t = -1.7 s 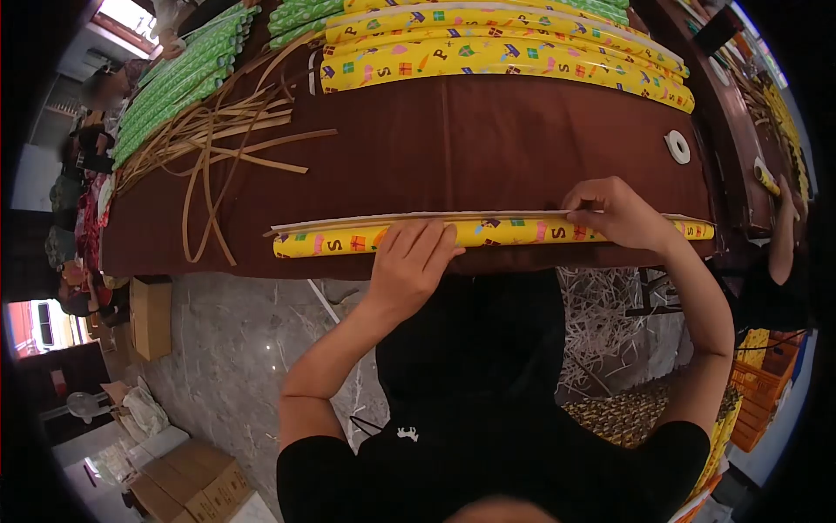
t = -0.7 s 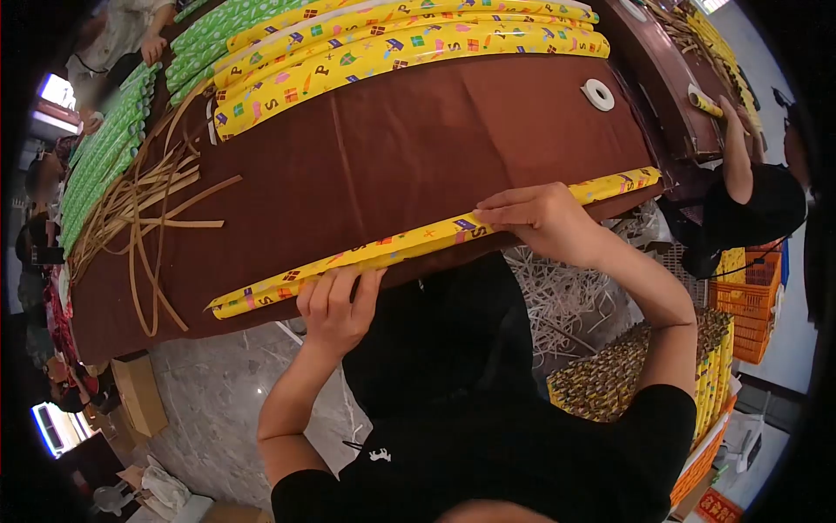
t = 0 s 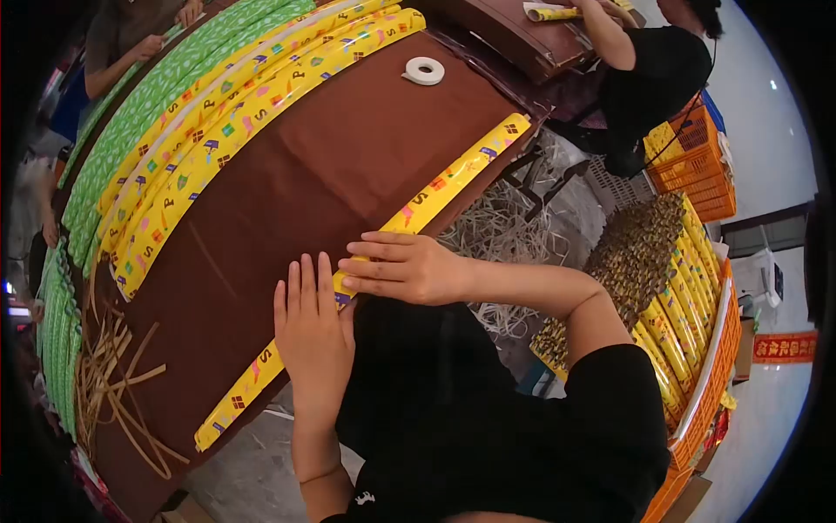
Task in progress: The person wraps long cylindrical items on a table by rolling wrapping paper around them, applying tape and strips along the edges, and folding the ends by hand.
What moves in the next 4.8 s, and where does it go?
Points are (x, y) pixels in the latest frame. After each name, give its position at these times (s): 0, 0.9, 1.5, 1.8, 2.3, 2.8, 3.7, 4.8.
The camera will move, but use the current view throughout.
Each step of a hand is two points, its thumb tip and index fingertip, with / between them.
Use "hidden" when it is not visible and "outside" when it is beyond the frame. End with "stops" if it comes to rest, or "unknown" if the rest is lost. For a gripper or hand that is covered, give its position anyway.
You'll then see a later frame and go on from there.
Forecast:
yellow patterned wrapped tube: (363, 261) (387, 249) (395, 238) (391, 241) (385, 245) (392, 236) (371, 256) (374, 244)
right hand: (379, 289)/(348, 280) (460, 185)/(462, 205) (501, 198)/(465, 197) (543, 130)/(540, 128) (531, 131)/(535, 126) (527, 118)/(523, 122) (524, 121)/(521, 125) (369, 341)/(325, 269)

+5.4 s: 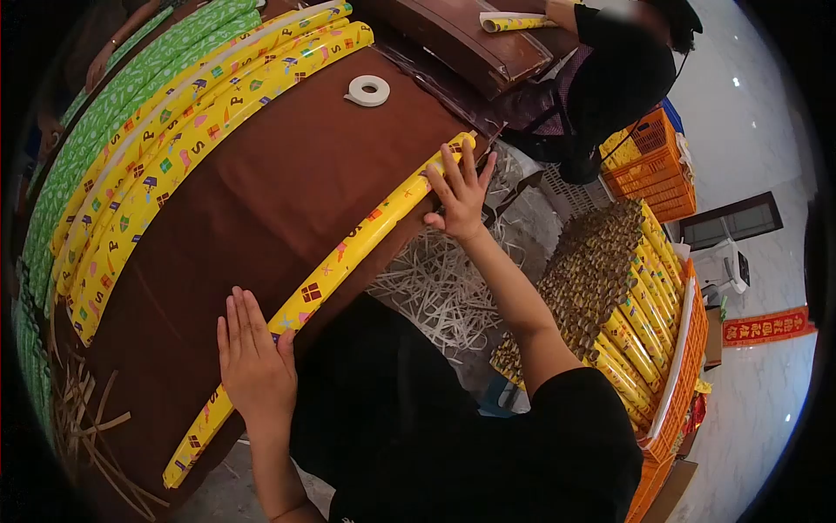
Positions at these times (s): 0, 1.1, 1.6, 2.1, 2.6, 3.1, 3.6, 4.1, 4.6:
right hand: (421, 217)/(423, 165) (424, 193)/(471, 144) (428, 182)/(470, 145) (416, 193)/(468, 142) (458, 169)/(499, 146) (427, 195)/(433, 142) (457, 143)/(494, 117) (483, 131)/(482, 120) (324, 354)/(294, 292)

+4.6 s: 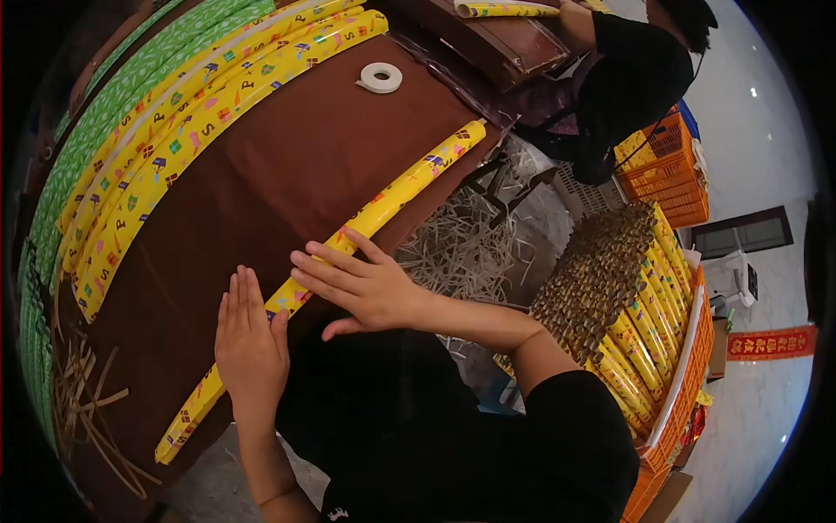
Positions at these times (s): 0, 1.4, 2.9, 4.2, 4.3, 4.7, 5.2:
yellow patterned wrapped tube: (316, 268) (303, 278) (317, 265) (221, 375) (219, 378) stops
right hand: (323, 339)/(295, 274) (304, 372)/(276, 299) (483, 134)/(518, 112) (312, 277)/(299, 259) (312, 275)/(299, 257) (294, 279)/(288, 244) (210, 498)/(160, 449)

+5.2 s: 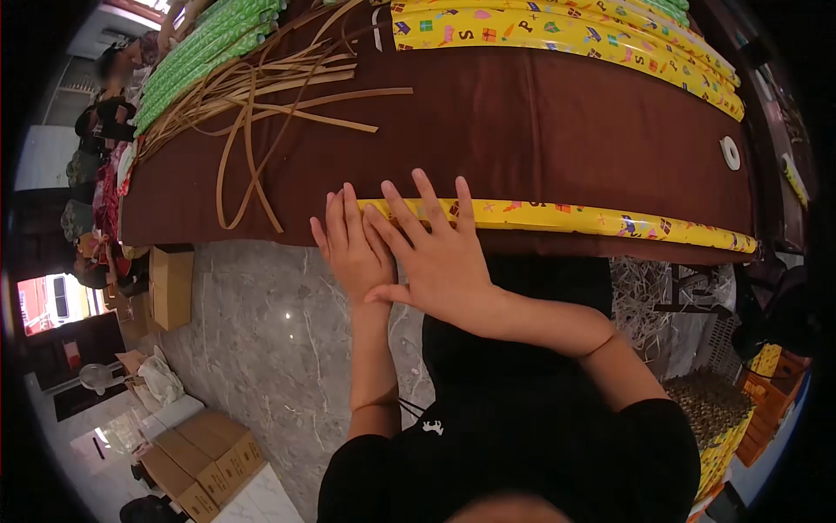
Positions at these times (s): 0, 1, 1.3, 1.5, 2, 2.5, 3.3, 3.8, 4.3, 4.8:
yellow patterned wrapped tube: (533, 216) (585, 213) (594, 213) (609, 211) (623, 209) (619, 214) (649, 211) (628, 210) (673, 215) (655, 213)
left hand: (364, 215)/(345, 184) (374, 208)/(344, 182) (417, 206)/(387, 167) (476, 198)/(454, 153) (481, 195)/(458, 153) (482, 194)/(458, 153) unknown
right hand: (368, 298)/(374, 207) (506, 278)/(533, 202) (486, 264)/(507, 194) (490, 264)/(510, 196) (519, 269)/(542, 205) (495, 273)/(519, 207) (523, 271)/(546, 211) (537, 269)/(562, 210) (633, 244)/(668, 199) (668, 234)/(685, 202)

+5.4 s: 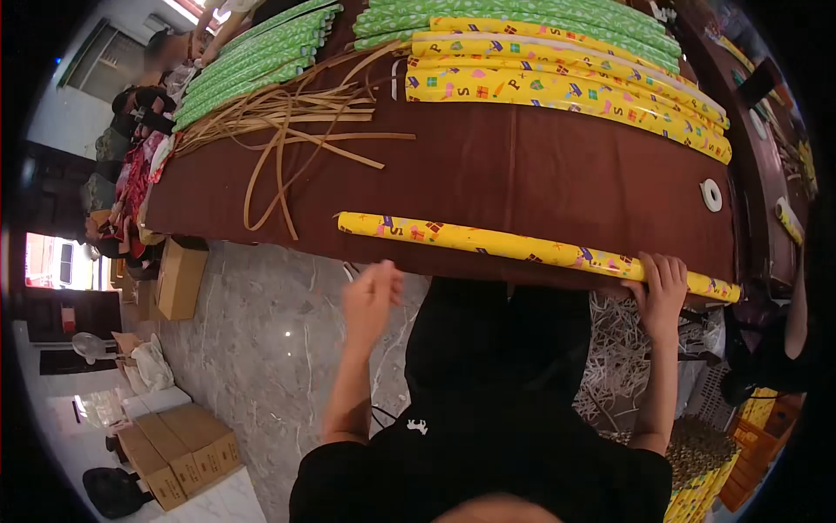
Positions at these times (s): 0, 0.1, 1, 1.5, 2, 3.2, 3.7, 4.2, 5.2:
yellow patterned wrapped tube: (536, 250) (544, 244) (632, 285) (622, 186) (719, 136) (784, 199) stops
left hand: (383, 267)/(398, 275) (443, 271)/(461, 282) (686, 344)/(715, 302) (339, 109)/(366, 102) (673, 123)/(666, 116) (699, 372)/(724, 369) (611, 382)/(634, 382) (616, 362)/(634, 363) (614, 357)/(634, 359)
right hand: (627, 279)/(645, 252) (635, 287)/(658, 260) (662, 363)/(677, 350) (716, 251)/(740, 235) (779, 210)/(796, 197) unknown

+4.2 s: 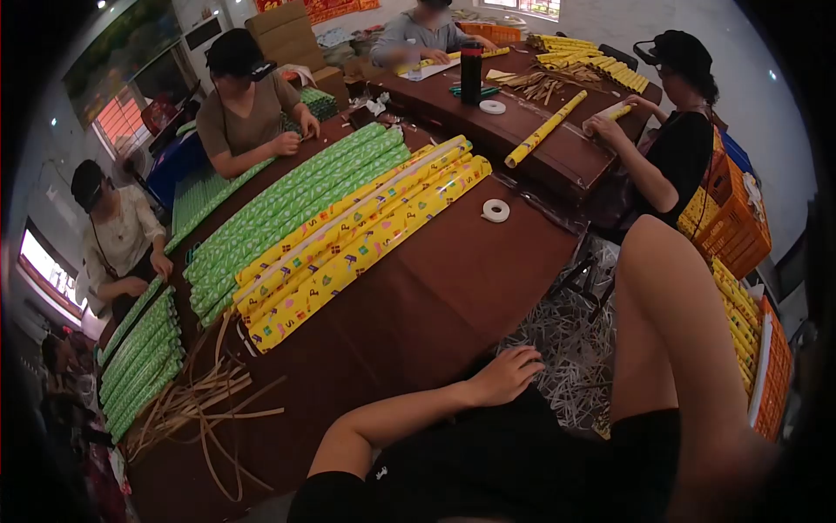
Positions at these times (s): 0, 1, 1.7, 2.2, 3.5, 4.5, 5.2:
yellow wrapping paper roll with white edge: (350, 218) (350, 218) (350, 218) (348, 222) (376, 248) (399, 295) (440, 331)
left hand: (531, 379)/(542, 366) (528, 378)/(540, 364) (527, 382)/(541, 370) (531, 381)/(545, 369) (386, 317)/(386, 301) (353, 337)/(346, 315) (407, 376)/(398, 362)

